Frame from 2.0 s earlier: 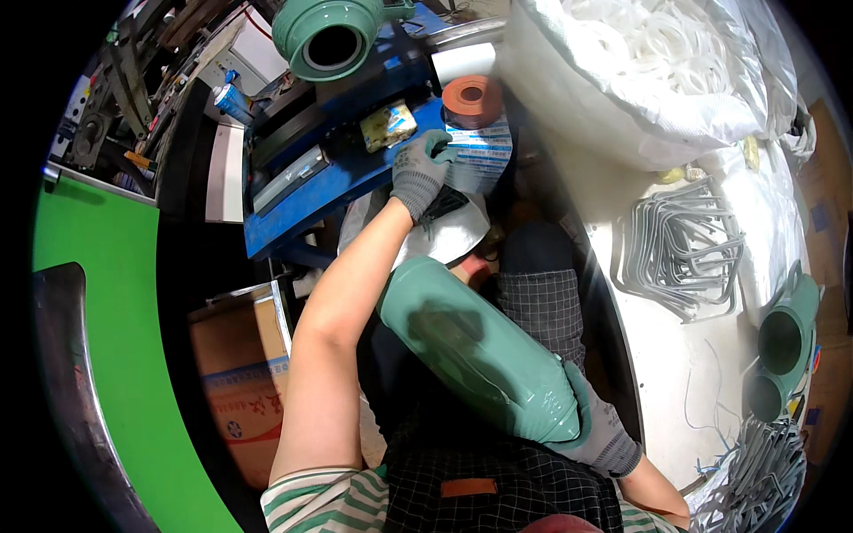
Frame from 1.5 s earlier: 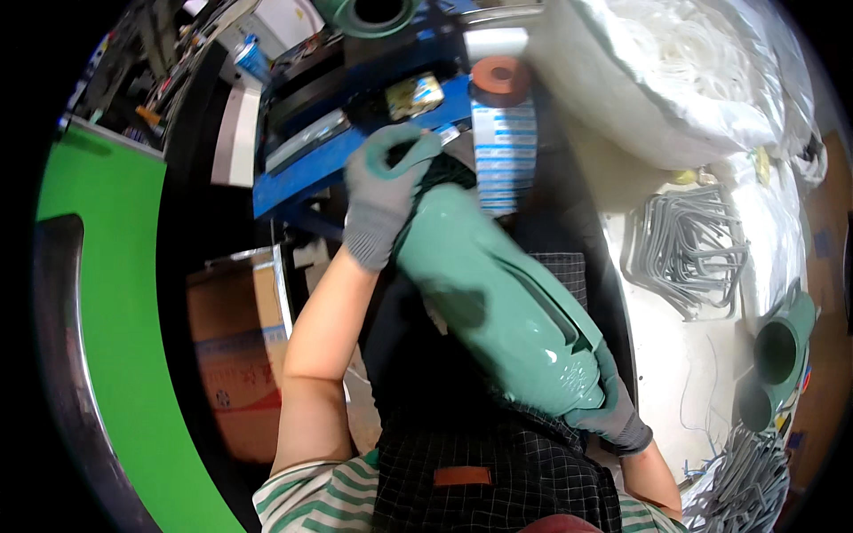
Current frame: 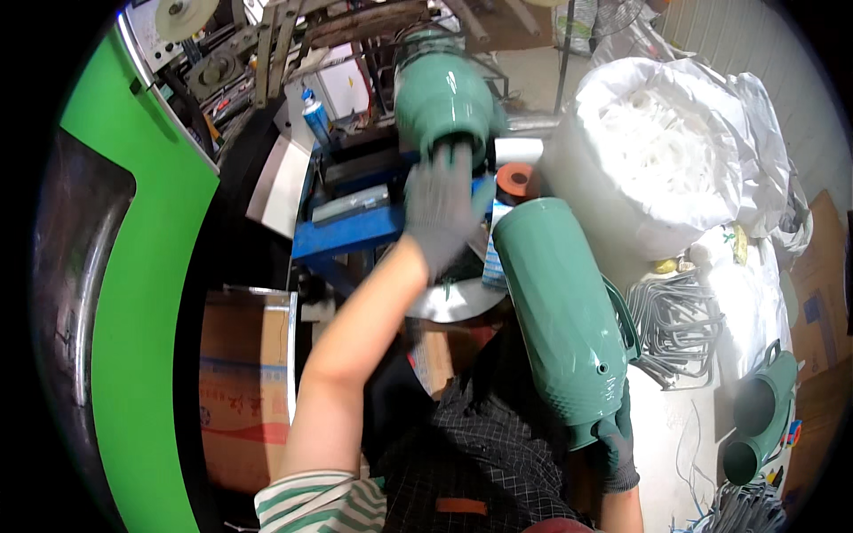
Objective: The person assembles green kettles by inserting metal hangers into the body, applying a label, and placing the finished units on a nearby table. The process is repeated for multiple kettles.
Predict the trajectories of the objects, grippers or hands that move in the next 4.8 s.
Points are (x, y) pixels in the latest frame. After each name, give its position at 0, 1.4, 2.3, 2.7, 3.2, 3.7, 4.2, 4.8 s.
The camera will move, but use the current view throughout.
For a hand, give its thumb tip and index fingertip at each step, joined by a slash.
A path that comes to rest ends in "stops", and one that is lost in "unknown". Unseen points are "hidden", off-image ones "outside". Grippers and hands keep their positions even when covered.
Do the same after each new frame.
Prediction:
green plastic kettle body: (562, 317) (443, 82) stops
green plastic kettle body: (444, 100) (440, 385) (467, 388) (466, 389) (447, 392) (444, 402) (424, 414) (434, 404)
grey U-shaped hanger handle: hidden hidden (757, 305) (751, 294) (493, 334) (412, 266) (422, 303) (426, 308)
left hand: (489, 190)/(464, 158) (415, 423)/(402, 415) (454, 441)/(452, 425) (448, 453)/(446, 416) (422, 344)/(424, 330) (394, 315)/(413, 330) (364, 351)/(379, 384) (415, 478)/(401, 424)
right hand: (603, 422)/(617, 368) (555, 321)/(555, 318) (738, 333)/(738, 330) (730, 332)/(736, 329) (562, 347)/(567, 319) (470, 440)/(483, 369) (587, 347)/(525, 296) (470, 342)/(458, 357)

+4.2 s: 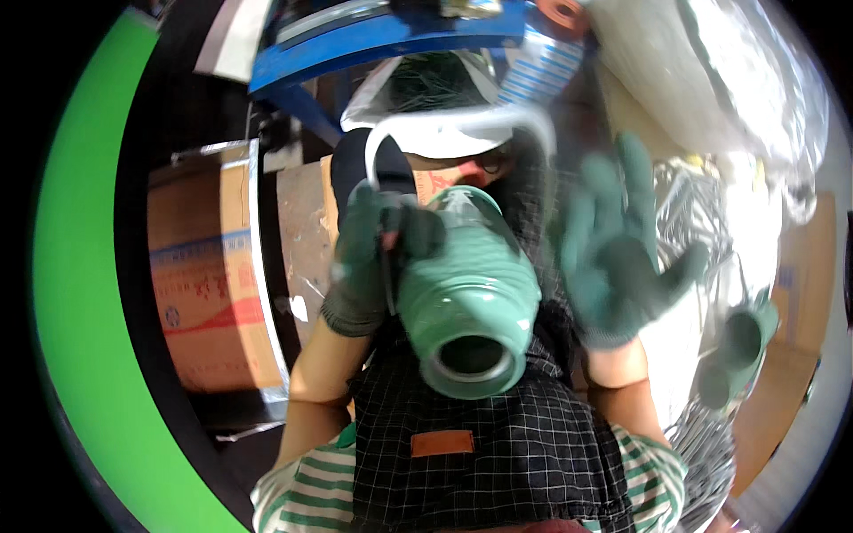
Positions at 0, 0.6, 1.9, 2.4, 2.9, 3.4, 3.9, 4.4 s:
green plastic kettle body: (469, 293) (490, 288) (768, 284) stops
grey U-shaped hanger handle: (460, 121) (461, 129) (814, 314) hidden hidden hidden hidden hidden
left hand: (364, 192)/(386, 241) (452, 388)/(443, 315) (430, 181)/(454, 159) (462, 168)/(457, 149) (477, 219)/(472, 208) (482, 217)/(476, 207) (484, 220)/(478, 212) (487, 222)/(481, 214)
right hand: (704, 236)/(622, 141) (523, 185)/(499, 204) (764, 272)/(759, 262) (504, 175)/(511, 155) (459, 187)/(455, 188) stops

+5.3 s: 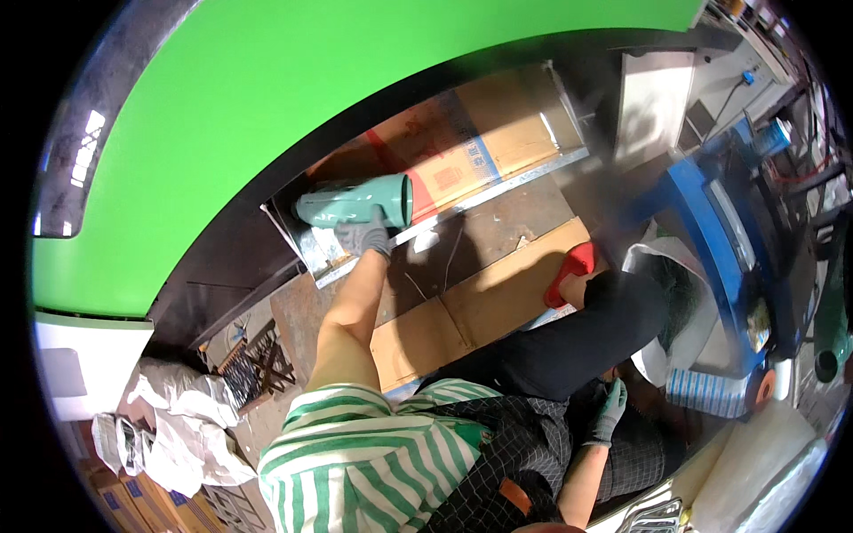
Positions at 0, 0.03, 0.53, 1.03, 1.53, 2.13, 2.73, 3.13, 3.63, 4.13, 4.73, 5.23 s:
green plastic kettle body: (357, 204) (351, 205) (355, 206) (633, 267) (638, 459) (631, 430) (668, 426) (640, 445) (637, 443) (633, 443) (639, 425) (651, 418)
left hand: (379, 205)/(338, 219) (369, 207)/(333, 227) (341, 174)/(347, 183) (577, 247)/(596, 231) (670, 369)/(686, 370) (577, 454)/(608, 437) (646, 435)/(684, 419) (615, 463)/(665, 444) (621, 448)/(663, 442) (620, 439)/(653, 431) (644, 435)/(666, 400) (663, 406)/(678, 397)
right hand: (604, 381)/(609, 377) (605, 381)/(607, 377) (584, 378)/(587, 375) (670, 408)/(683, 396) (606, 460)/(662, 465) (612, 437)/(651, 429) (643, 436)/(701, 429) (734, 509)/(733, 507) unknown

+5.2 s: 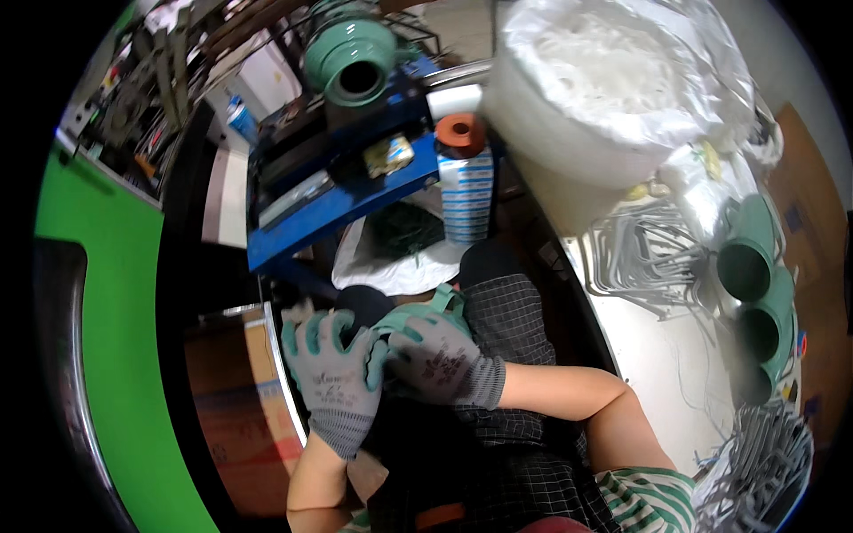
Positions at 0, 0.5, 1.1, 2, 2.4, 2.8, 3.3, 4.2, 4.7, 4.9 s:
green plastic kettle body: (420, 333) (399, 346) (402, 348) (400, 350) (402, 349) (403, 349) (491, 362) (484, 371) (446, 323) (435, 326)
small blue and white label: hidden hidden hidden hidden hidden hidden hidden (446, 204) (370, 290) (364, 300)
left hand: (373, 349)/(368, 329) (380, 351)/(378, 344) (382, 352)/(383, 344) (385, 359)/(379, 355) (387, 350)/(377, 345) (391, 338)/(379, 320) (497, 434)/(507, 400) (444, 206)/(442, 197) (355, 297)/(360, 294) (350, 306)/(359, 307)
right hand: (396, 377)/(384, 353) (406, 387)/(405, 361) (405, 387)/(407, 361) (410, 385)/(403, 369) (412, 383)/(413, 362) (410, 378)/(416, 358) (605, 375)/(591, 348) (583, 429)/(573, 356) (528, 406)/(552, 339) (519, 408)/(542, 345)

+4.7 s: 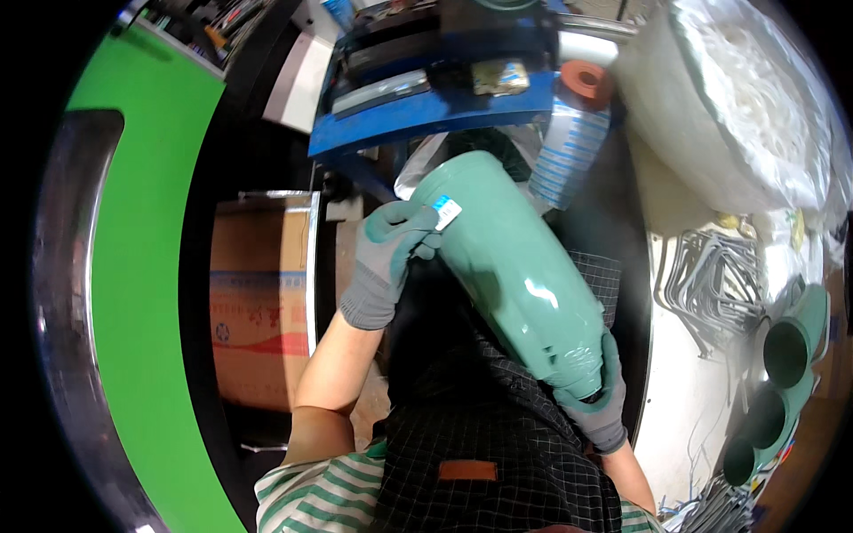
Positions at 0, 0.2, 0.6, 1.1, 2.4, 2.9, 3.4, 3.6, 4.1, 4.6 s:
green plastic kettle body: (507, 4) (507, 4) (507, 4) outside (461, 309) (498, 322) (522, 333) (522, 333) (492, 328) (469, 364)
green plastic kettle body: (513, 273) (504, 272) (502, 277) (596, 259) outside stops
grey U-shaped hanger handle: hidden hidden hidden hidden hidden (674, 273) (736, 354) (554, 344) (406, 187) (500, 202)
small blue and white label: (446, 211) (435, 220) (442, 229) hidden hidden hidden hidden hidden hidden hidden
left hand: (427, 213)/(433, 212) (418, 221)/(426, 225) (418, 240)/(407, 230) (546, 43)/outside (451, 332)/(424, 320) (463, 360)/(456, 347) (438, 333)/(401, 267) (465, 293)/(431, 224) (434, 230)/(441, 245) (463, 295)/(480, 277)
right hand: (556, 388)/(608, 332) (546, 387)/(595, 334) (545, 385)/(595, 340) (608, 397)/(650, 322) outside/(492, 6) (654, 293)/(669, 294) (712, 345)/(715, 343) (586, 376)/(590, 333) (498, 383)/(524, 307) (483, 409)/(481, 354)

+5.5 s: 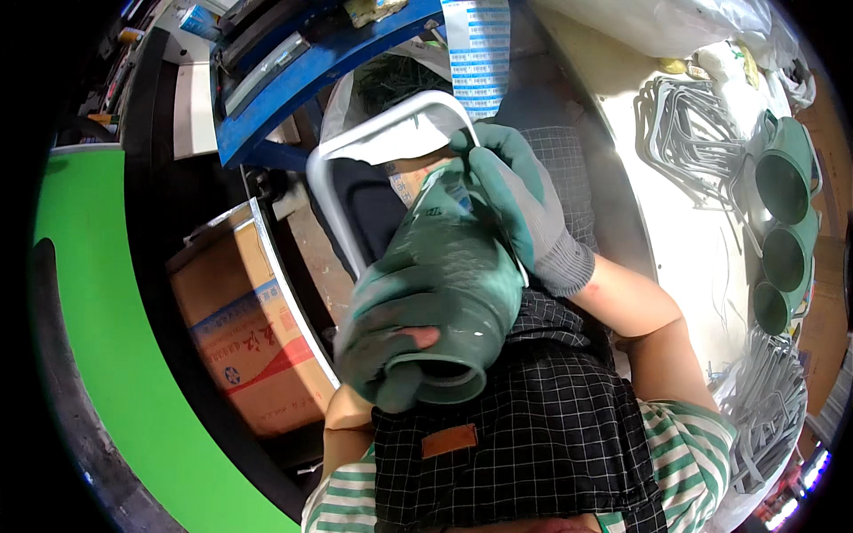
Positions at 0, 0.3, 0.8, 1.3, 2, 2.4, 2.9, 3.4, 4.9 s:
green plastic kettle body: (446, 280) (422, 251) (770, 68) (757, 88) stops
green plastic kettle body: hidden hidden hidden hidden hidden hidden hidden (259, 391) (446, 116)
grey U-shaped hanger handle: (384, 123) (524, 130) hidden (795, 88) (795, 88) (795, 88) hidden hidden hidden
left hand: (454, 392)/(401, 355) (191, 382)/(158, 289) (330, 156)/(336, 129) (404, 165)/(398, 166) (422, 175)/(409, 173) (430, 173)/(415, 171) (314, 206)/(289, 199) (287, 364)/(297, 395) (414, 218)/(318, 219)
right hand: (469, 169)/(464, 148) (561, 161)/(538, 147) (743, 50)/(742, 43) (497, 165)/(518, 112) (469, 153)/(481, 109) (474, 153)/(487, 108) (516, 159)/(520, 118) (529, 135)/(537, 98) (610, 59)/outside

